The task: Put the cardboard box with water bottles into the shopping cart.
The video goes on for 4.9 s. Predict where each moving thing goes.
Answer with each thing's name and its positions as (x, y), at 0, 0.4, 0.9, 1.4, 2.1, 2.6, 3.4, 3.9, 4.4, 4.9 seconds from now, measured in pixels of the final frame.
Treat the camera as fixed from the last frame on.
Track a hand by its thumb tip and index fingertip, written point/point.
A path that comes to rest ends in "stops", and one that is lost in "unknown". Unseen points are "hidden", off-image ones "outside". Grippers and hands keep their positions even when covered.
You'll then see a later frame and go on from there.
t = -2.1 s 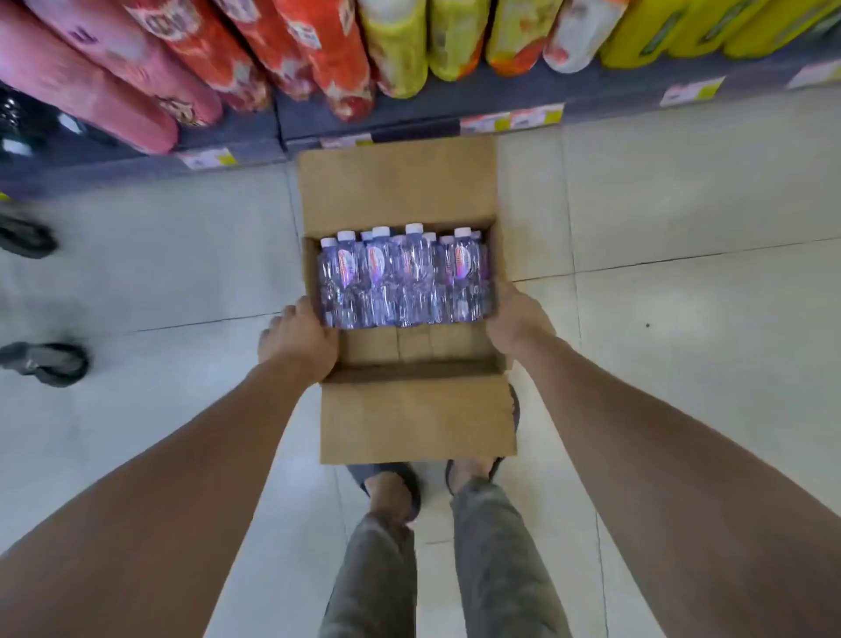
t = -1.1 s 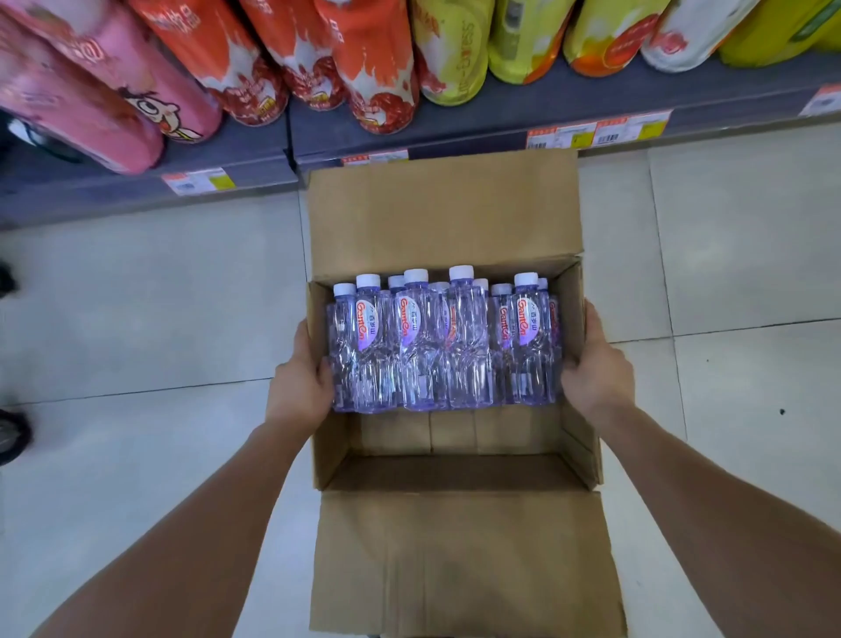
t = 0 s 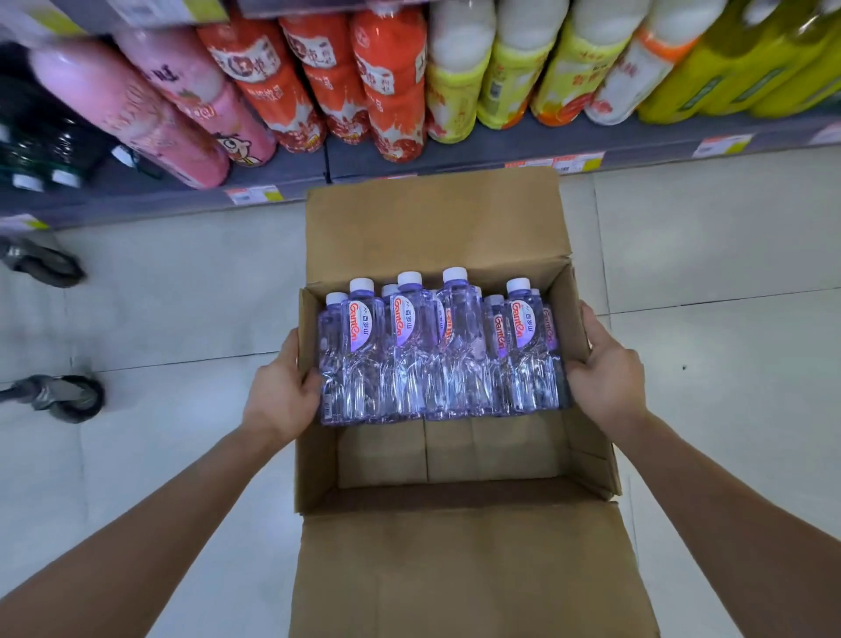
open cardboard box: (451, 392) (334, 463) hidden hidden hidden hidden hidden hidden outside outside
left hand: (314, 366)/(310, 329) (66, 408)/(68, 343) unknown
right hand: (571, 362)/(577, 300) (630, 331)/(640, 195) unknown

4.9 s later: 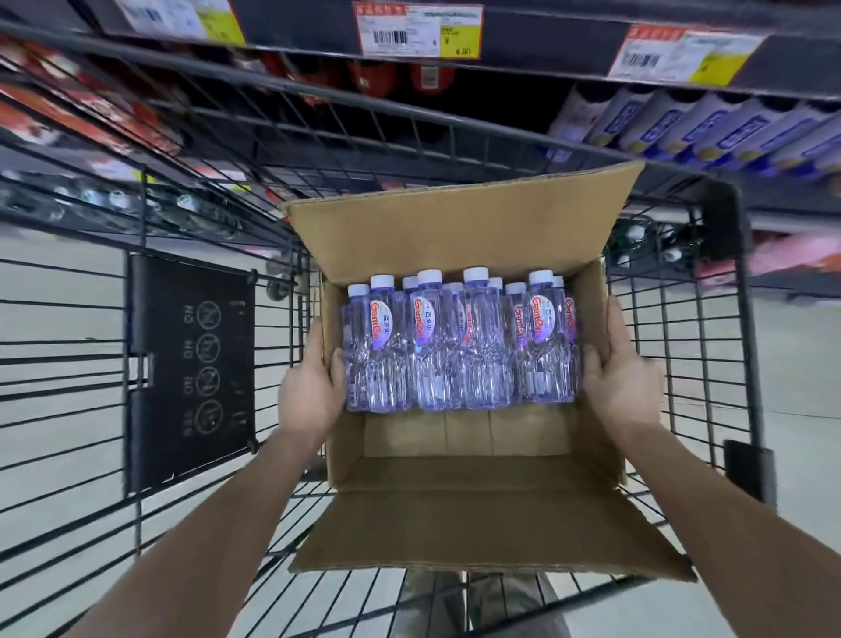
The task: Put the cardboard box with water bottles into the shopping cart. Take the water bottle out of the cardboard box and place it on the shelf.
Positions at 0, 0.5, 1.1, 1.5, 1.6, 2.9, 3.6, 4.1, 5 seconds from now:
clear water bottle with white cap: (484, 339) (484, 339) (484, 339) (490, 336) (502, 337) hidden hidden hidden hidden
left hand: (335, 352)/(314, 319) (337, 351)/(313, 324) (456, 343)/(408, 306) (470, 333)/(405, 303) (472, 335)/(415, 315) unknown
right hand: (592, 347)/(619, 295) (591, 335)/(622, 301) (453, 324)/(493, 318) (466, 326)/(503, 314) (474, 325)/(504, 325) unknown

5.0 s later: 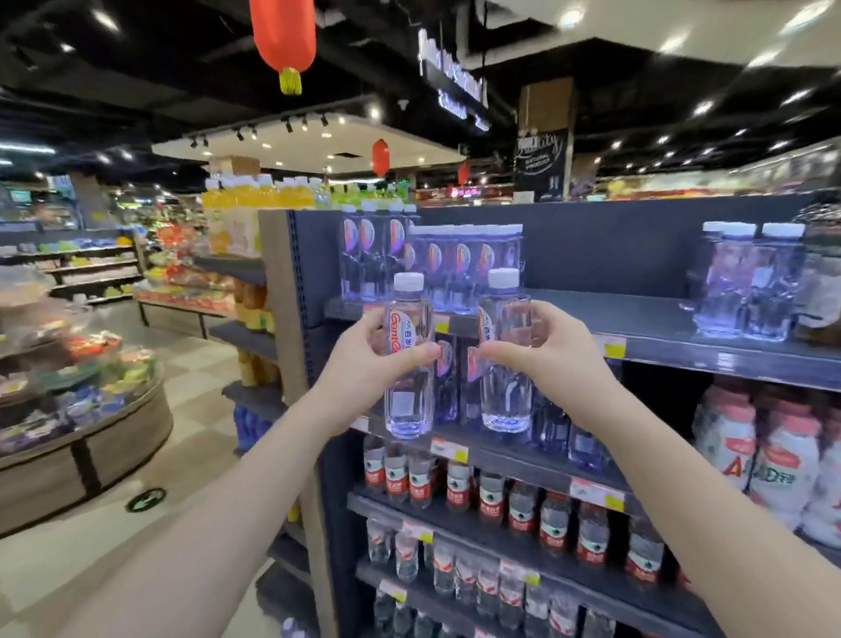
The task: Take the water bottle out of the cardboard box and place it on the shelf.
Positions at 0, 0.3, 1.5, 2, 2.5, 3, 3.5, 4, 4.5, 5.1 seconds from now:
clear water bottle with white cap: (505, 350) (490, 286) (515, 255) (517, 253) (482, 228) (482, 228) (482, 228) (482, 228) (482, 228) hidden
clear water bottle with white cap: (409, 355) (425, 308) (466, 274) (464, 282) (495, 275) (514, 264) (525, 259) stops
left hand: (437, 349)/(419, 321) (448, 313)/(434, 292) (479, 270)/(476, 255) (477, 287)/(477, 266) (512, 280)/(514, 261) (536, 270)/(533, 250) (508, 277)/(511, 246) (489, 293)/(496, 269) (485, 295)/(493, 265) (488, 310)/(494, 277)
right hand: (477, 344)/(501, 315) (490, 290)/(517, 270) (526, 266)/(533, 256) (522, 260)/(539, 255) (517, 247)/(516, 246) (519, 261)/(522, 256) (520, 254)/(531, 255) (523, 277)/(534, 262) (522, 272)/(539, 258) (532, 278)/(561, 266)

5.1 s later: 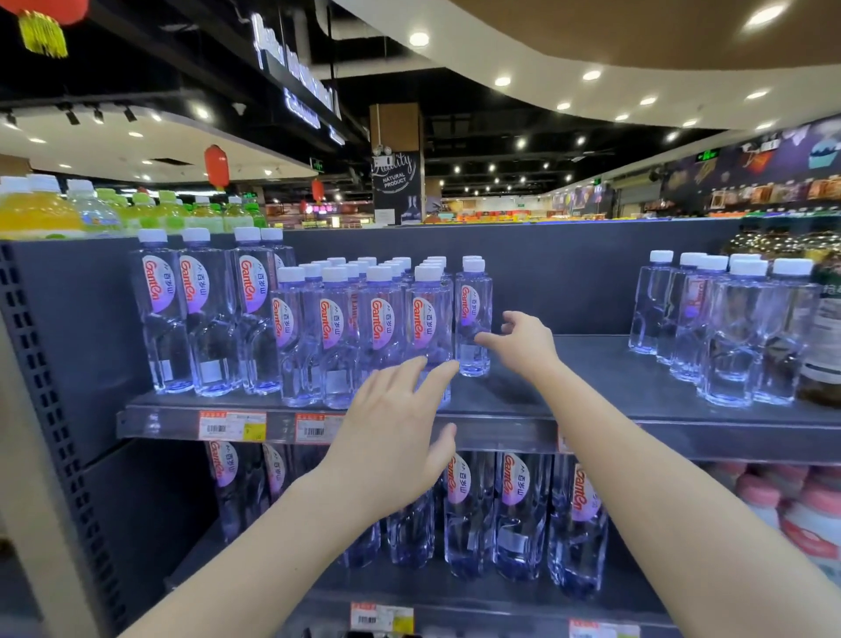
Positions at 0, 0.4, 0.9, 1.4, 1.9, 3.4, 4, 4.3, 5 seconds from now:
left hand: (449, 420)/(448, 355) (503, 424)/(494, 359) outside/(834, 576) unknown
right hand: (478, 336)/(507, 313) (562, 375)/(558, 339) outside unknown

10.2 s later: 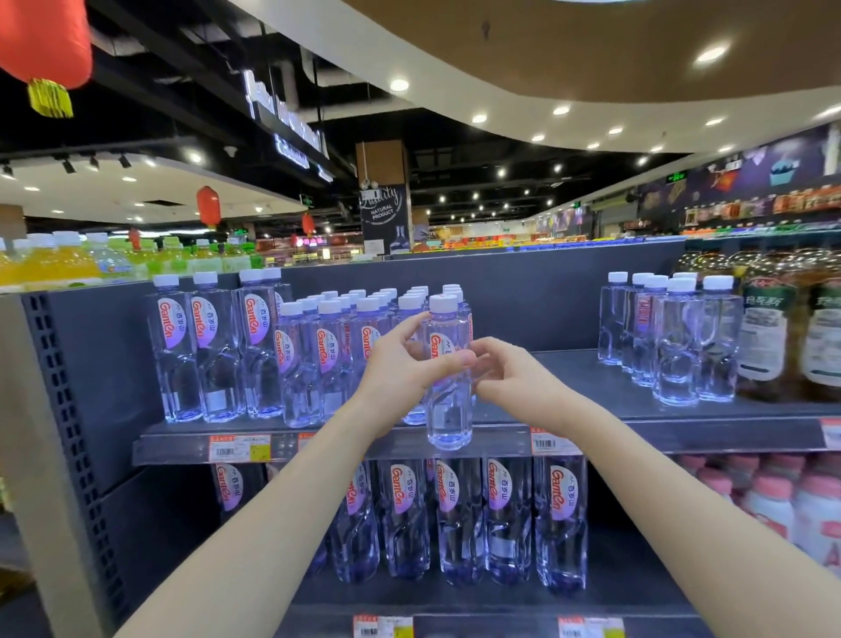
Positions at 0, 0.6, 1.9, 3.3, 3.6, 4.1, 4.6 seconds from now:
clear water bottle with white cap: (447, 372) (475, 349) (458, 357) hidden hidden hidden hidden
left hand: (476, 354)/(431, 308) (456, 381)/(438, 334) (424, 429)/(412, 392) unknown
right hand: (479, 388)/(458, 358) (455, 363)/(477, 343) (444, 364)/(458, 347) unknown

